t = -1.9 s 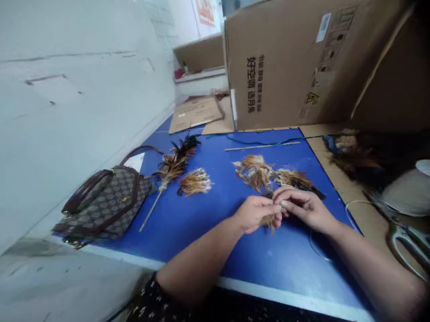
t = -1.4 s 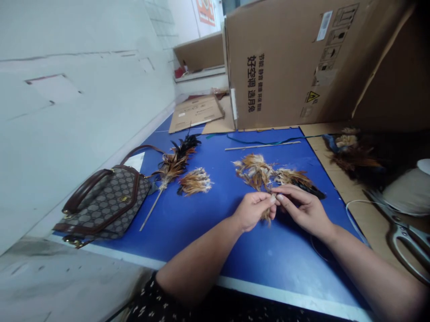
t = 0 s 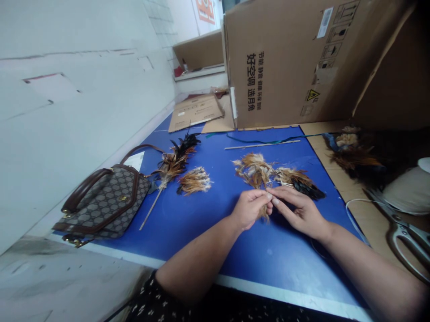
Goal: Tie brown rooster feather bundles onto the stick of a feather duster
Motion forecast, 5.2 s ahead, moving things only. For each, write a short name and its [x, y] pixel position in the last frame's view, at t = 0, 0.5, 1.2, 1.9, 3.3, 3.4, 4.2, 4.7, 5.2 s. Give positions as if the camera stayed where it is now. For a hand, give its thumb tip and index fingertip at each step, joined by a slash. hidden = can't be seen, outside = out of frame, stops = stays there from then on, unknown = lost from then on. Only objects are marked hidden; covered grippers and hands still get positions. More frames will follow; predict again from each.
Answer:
small brown feather bundle: [265, 208] [263, 208] [262, 206] [265, 207] [269, 218] [269, 218] [265, 208] [268, 212] [271, 206]
left hand: [273, 195]/[272, 206] [270, 196]/[269, 206] [270, 193]/[269, 204] [271, 192]/[271, 202] [283, 208]/[279, 217] [283, 207]/[278, 217] [275, 197]/[272, 207] [281, 204]/[276, 214] [277, 198]/[276, 207]
right hand: [276, 203]/[267, 190] [275, 205]/[266, 189] [275, 208]/[266, 187] [276, 206]/[268, 187] [280, 200]/[282, 207] [279, 199]/[281, 207] [276, 200]/[270, 195] [279, 199]/[279, 204] [282, 190]/[275, 187]

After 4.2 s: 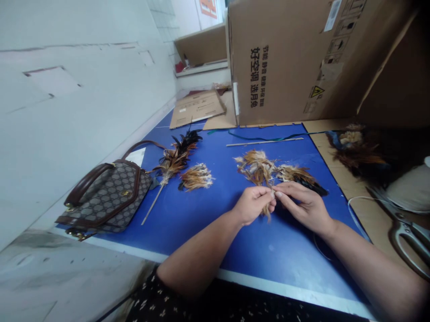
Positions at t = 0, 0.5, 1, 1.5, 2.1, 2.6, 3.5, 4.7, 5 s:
small brown feather bundle: [267, 205] [271, 209] [273, 203] [273, 206] [270, 199] [268, 195] [275, 193] [273, 196] [281, 211]
thin white ribbon: [318, 246] [318, 246] [318, 246] [318, 246] [320, 251] [327, 238] [345, 208] [338, 206] [341, 204]
left hand: [278, 193]/[275, 204] [283, 201]/[278, 210] [280, 195]/[279, 204] [281, 195]/[281, 203] [276, 189]/[279, 193] [272, 185]/[276, 189] [274, 195]/[282, 196] [273, 196]/[272, 206] [281, 212]/[281, 219]
right hand: [279, 197]/[272, 192] [282, 196]/[281, 201] [285, 187]/[277, 184] [288, 201]/[275, 188] [314, 216]/[319, 218] unknown

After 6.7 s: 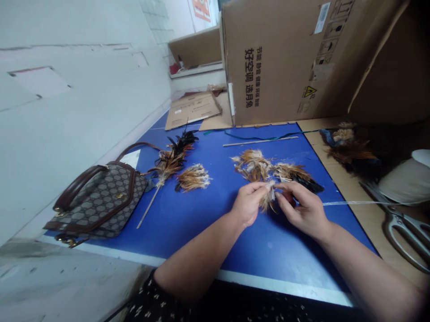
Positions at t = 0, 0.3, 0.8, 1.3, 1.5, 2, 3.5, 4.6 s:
left hand: [274, 186]/[273, 188] [276, 189]/[275, 192] [277, 191]/[277, 191] [279, 193]/[278, 194] [277, 192]/[274, 194] [276, 189]/[273, 190] [274, 188]/[267, 192] [273, 191]/[269, 195]
right hand: [279, 197]/[275, 189] [279, 195]/[273, 184] [279, 193]/[275, 186] [280, 194]/[276, 195] [280, 195]/[274, 195] [281, 193]/[277, 195] [276, 200]/[274, 206] [278, 199]/[276, 204]

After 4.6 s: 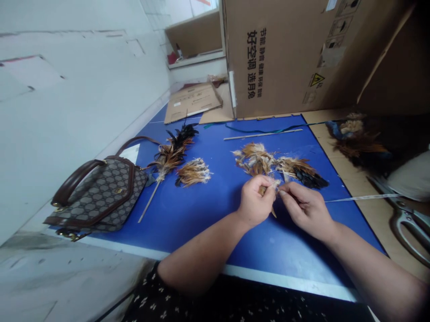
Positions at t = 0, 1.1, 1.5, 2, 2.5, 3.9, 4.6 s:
small brown feather bundle: [269, 191] [269, 194] [270, 195] [275, 200] [271, 195] [268, 193] [269, 192]
thin white ribbon: [339, 199] [345, 203] [353, 205] [349, 192] [355, 196] [348, 193] [345, 192]
left hand: [276, 186]/[271, 190] [284, 192]/[273, 195] [280, 189]/[275, 190] [286, 200]/[279, 201] [282, 189]/[274, 189] [279, 192]/[272, 192] [280, 185]/[273, 186]
right hand: [282, 194]/[279, 200] [280, 187]/[280, 193] [283, 190]/[283, 194] [284, 192]/[284, 196] [290, 190]/[289, 188] [281, 193]/[282, 193] [282, 189]/[279, 191]

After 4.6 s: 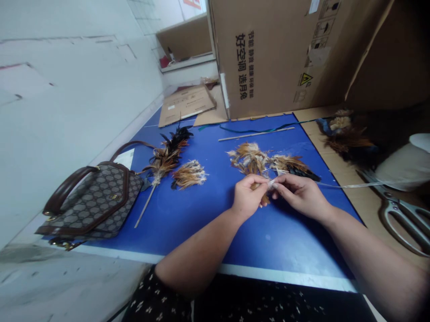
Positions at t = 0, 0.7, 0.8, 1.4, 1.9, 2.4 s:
small brown feather bundle: [263, 190] [260, 186] [262, 190] [264, 193] [270, 199] [270, 199]
thin white ribbon: [334, 186] [330, 184] [329, 186] [329, 182] [325, 190] [322, 190]
left hand: [273, 182]/[267, 184] [263, 179]/[256, 182] [265, 181]/[258, 183] [272, 183]/[264, 187] [276, 200]/[270, 199] [269, 203]/[269, 203]
right hand: [275, 187]/[272, 188] [274, 193]/[275, 194] [272, 195]/[274, 197] [283, 181]/[284, 188] [274, 196]/[280, 203] [274, 200]/[281, 204]

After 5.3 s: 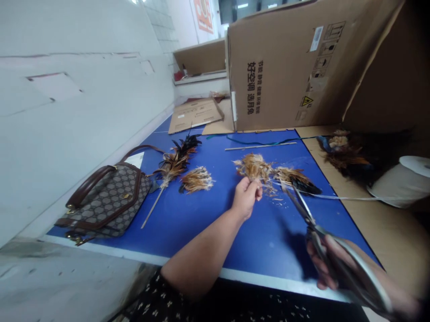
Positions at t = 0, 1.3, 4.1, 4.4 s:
small brown feather bundle: [254, 174] [258, 176] [187, 173] [192, 174]
large metal scissors: hidden [288, 218] [386, 212] [386, 212]
left hand: [261, 178]/[258, 185] [264, 184]/[264, 185] [197, 164]/[197, 168] [223, 169]/[221, 168]

